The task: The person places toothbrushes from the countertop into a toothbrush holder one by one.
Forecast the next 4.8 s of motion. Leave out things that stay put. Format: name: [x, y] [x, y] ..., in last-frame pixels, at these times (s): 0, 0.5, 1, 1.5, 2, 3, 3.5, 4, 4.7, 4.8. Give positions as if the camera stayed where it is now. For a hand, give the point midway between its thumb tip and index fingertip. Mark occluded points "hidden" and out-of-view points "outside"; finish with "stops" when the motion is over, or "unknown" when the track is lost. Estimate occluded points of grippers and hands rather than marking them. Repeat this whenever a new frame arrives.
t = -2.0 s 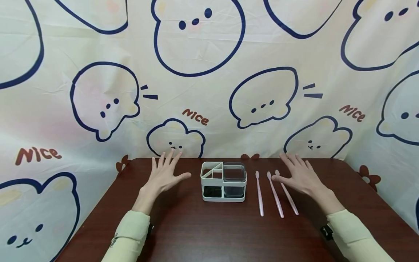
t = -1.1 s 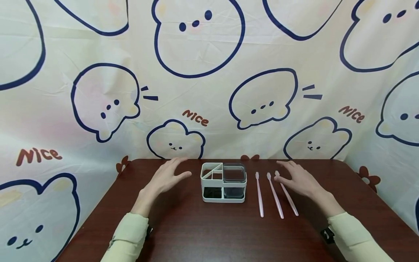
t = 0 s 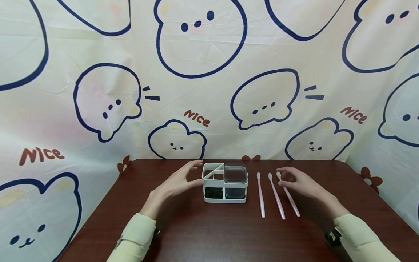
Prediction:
pink toothbrush: [289, 195] [289, 195] [289, 195] [288, 195] [288, 195] [289, 194] [290, 193] [290, 187] [286, 181] [285, 180]
right hand: [274, 176] [276, 181] [277, 184] [276, 185] [275, 185] [276, 187] [277, 186] [278, 179] [274, 173] [274, 172]

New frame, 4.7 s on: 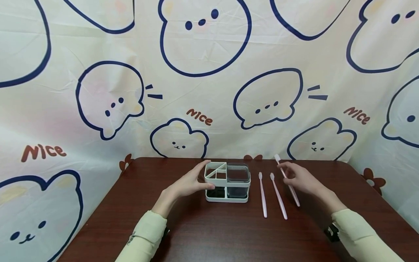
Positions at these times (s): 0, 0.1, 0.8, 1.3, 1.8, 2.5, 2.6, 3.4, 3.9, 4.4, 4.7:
pink toothbrush: [288, 181] [287, 180] [280, 170] [271, 162] [263, 155] [250, 149] [248, 148] [233, 142] [226, 144] [222, 146] [220, 149]
right hand: [277, 172] [276, 171] [269, 162] [261, 155] [254, 149] [240, 143] [238, 142] [224, 137] [218, 139] [214, 141] [213, 144]

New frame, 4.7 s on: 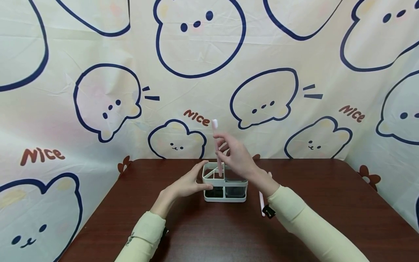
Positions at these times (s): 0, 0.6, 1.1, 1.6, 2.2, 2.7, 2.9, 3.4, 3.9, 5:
pink toothbrush: [217, 149] [218, 155] [218, 159] [218, 162] [219, 167] [220, 169] [220, 171] [215, 172] stops
right hand: [210, 145] [210, 150] [210, 155] [211, 158] [213, 164] [215, 167] [215, 169] [216, 169] [225, 165] [242, 164]

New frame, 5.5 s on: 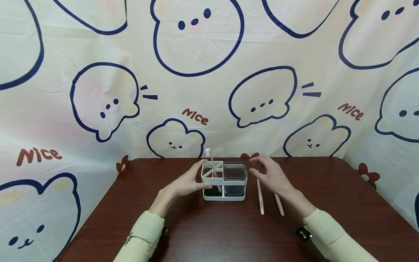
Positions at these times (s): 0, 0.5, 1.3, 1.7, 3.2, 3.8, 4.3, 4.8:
pink toothbrush: [277, 196] [277, 196] [277, 196] [277, 196] [276, 193] [274, 192] [275, 191] [273, 184]
right hand: [246, 166] [249, 170] [257, 178] [259, 180] [264, 189] [265, 193] [265, 190] [265, 182]

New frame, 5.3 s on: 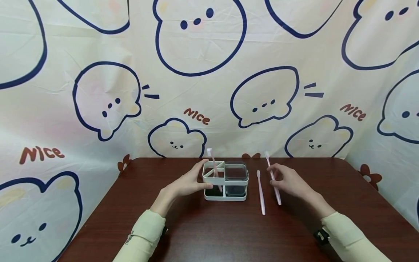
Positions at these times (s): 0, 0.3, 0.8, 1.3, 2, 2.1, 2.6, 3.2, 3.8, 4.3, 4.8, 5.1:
pink toothbrush: [273, 178] [271, 173] [269, 169] [265, 164] [255, 155] [252, 153] [244, 148] [233, 146] [228, 145] [225, 148] [223, 152] [221, 155]
right hand: [265, 176] [263, 172] [261, 167] [257, 162] [247, 154] [245, 153] [236, 148] [226, 148] [221, 147] [218, 150] [216, 154] [215, 158]

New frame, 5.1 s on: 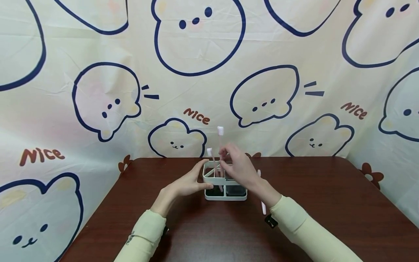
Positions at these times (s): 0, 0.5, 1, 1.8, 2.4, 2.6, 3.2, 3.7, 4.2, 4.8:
pink toothbrush: [221, 155] [220, 160] [221, 167] [216, 178] stops
right hand: [215, 158] [215, 161] [217, 165] [217, 169] [228, 163] [232, 163] [244, 161] [248, 164] [251, 170] [252, 177]

